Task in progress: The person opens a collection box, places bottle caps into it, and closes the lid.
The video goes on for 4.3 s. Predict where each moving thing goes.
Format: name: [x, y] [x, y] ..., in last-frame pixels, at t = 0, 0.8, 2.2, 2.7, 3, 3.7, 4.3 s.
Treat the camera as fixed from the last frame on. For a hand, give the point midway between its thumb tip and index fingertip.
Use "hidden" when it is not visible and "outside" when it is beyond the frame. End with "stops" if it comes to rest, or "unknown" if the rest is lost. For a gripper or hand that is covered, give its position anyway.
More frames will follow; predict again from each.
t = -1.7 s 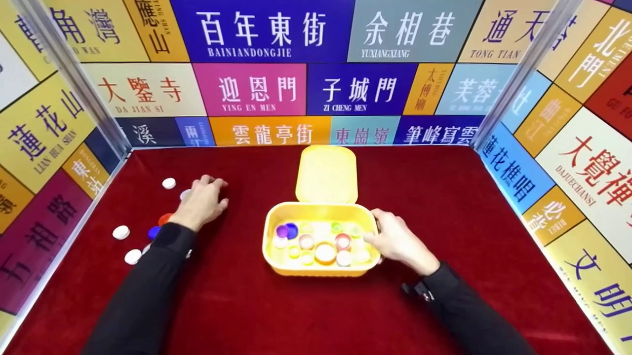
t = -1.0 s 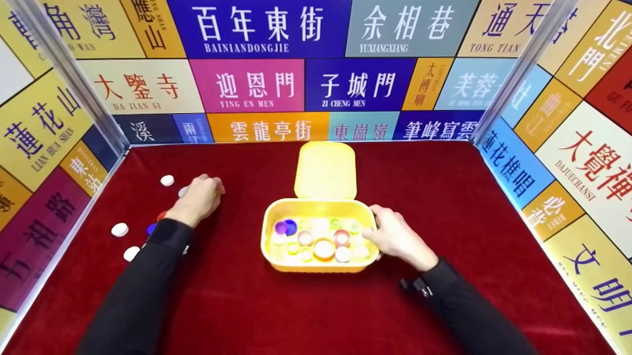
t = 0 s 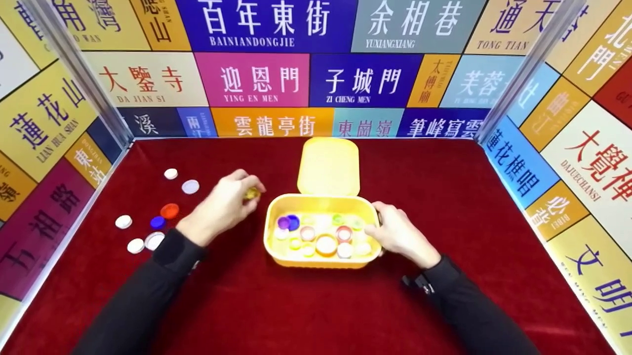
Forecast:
yellow bottle cap: [251, 193] [286, 240] [280, 251] stops
left hand: [266, 191] [301, 237] [277, 204] [212, 191] [173, 195] [144, 211] [159, 202]

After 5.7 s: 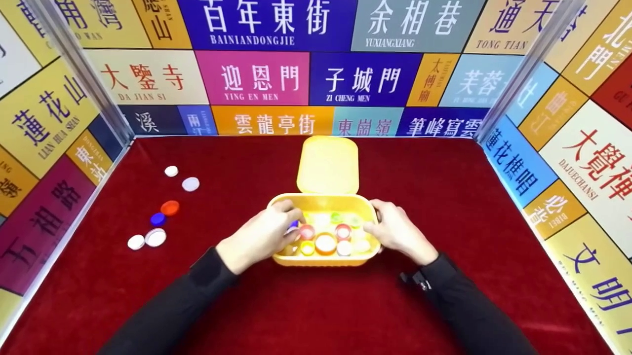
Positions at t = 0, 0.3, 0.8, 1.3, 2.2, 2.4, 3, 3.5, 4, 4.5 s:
pale lavender-white bottle cap: [191, 183] [191, 183] [191, 183] [191, 183] hidden hidden hidden [253, 185] [298, 223] [303, 243]
left hand: [306, 224] [304, 219] [295, 204] [259, 178] [216, 179] [214, 179] [229, 175] [268, 179] [310, 221] [315, 234]

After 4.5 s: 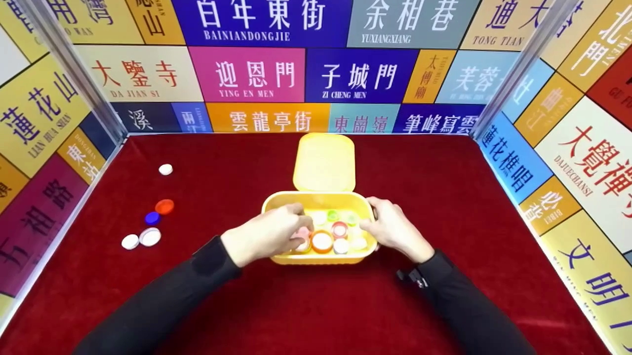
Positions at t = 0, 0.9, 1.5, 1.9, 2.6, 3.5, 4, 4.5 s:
small white bottle cap: [166, 169] [166, 169] [166, 169] [166, 169] [180, 170] [199, 171] [236, 181] [279, 208]
left hand: [311, 232] [302, 208] [259, 175] [208, 165] [189, 168] [210, 168] [249, 179] [291, 205]

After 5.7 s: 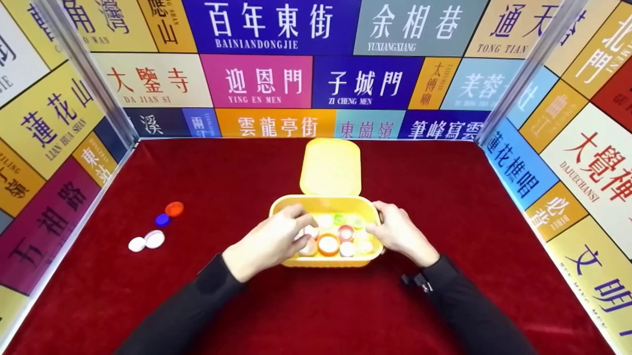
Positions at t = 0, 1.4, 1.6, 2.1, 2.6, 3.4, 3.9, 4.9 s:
red bottle cap: [174, 209] hidden hidden hidden hidden [266, 207] [296, 233] [287, 247]
left hand: [318, 228] [218, 188] [205, 196] [192, 203] [199, 199] [284, 203] [312, 229] [302, 221]

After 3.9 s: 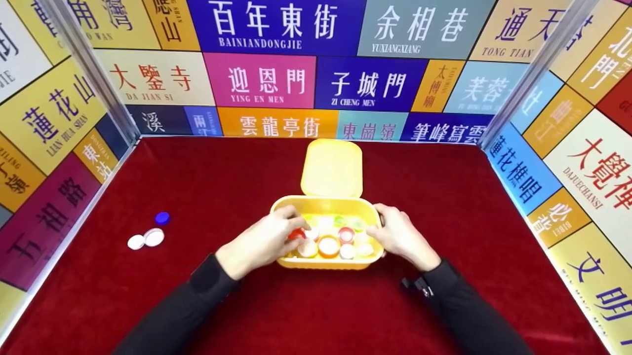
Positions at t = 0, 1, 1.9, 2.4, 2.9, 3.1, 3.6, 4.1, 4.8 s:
red bottle cap: [296, 235] [286, 249] stops
blue bottle cap: [162, 218] [162, 218] hidden hidden [170, 211] [178, 208] [243, 204] [306, 233] [313, 248]
left hand: [312, 230] [303, 223] [217, 195] [183, 208] [183, 209] [193, 205] [260, 201] [319, 231] [321, 230]

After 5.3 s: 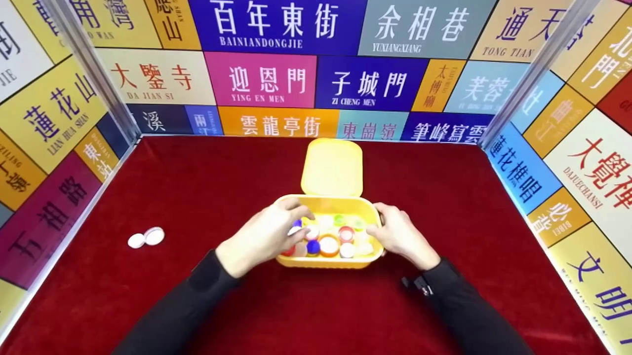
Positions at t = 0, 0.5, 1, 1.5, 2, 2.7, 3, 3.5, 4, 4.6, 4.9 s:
wide white bottle cap: [154, 236] [154, 236] [154, 236] [162, 235] [179, 224] [251, 205] [294, 210] [307, 221] stops
left hand: [315, 221] [252, 206] [187, 230] [171, 233] [192, 221] [266, 201] [306, 208] [318, 217] [318, 217] [307, 212] [287, 206]

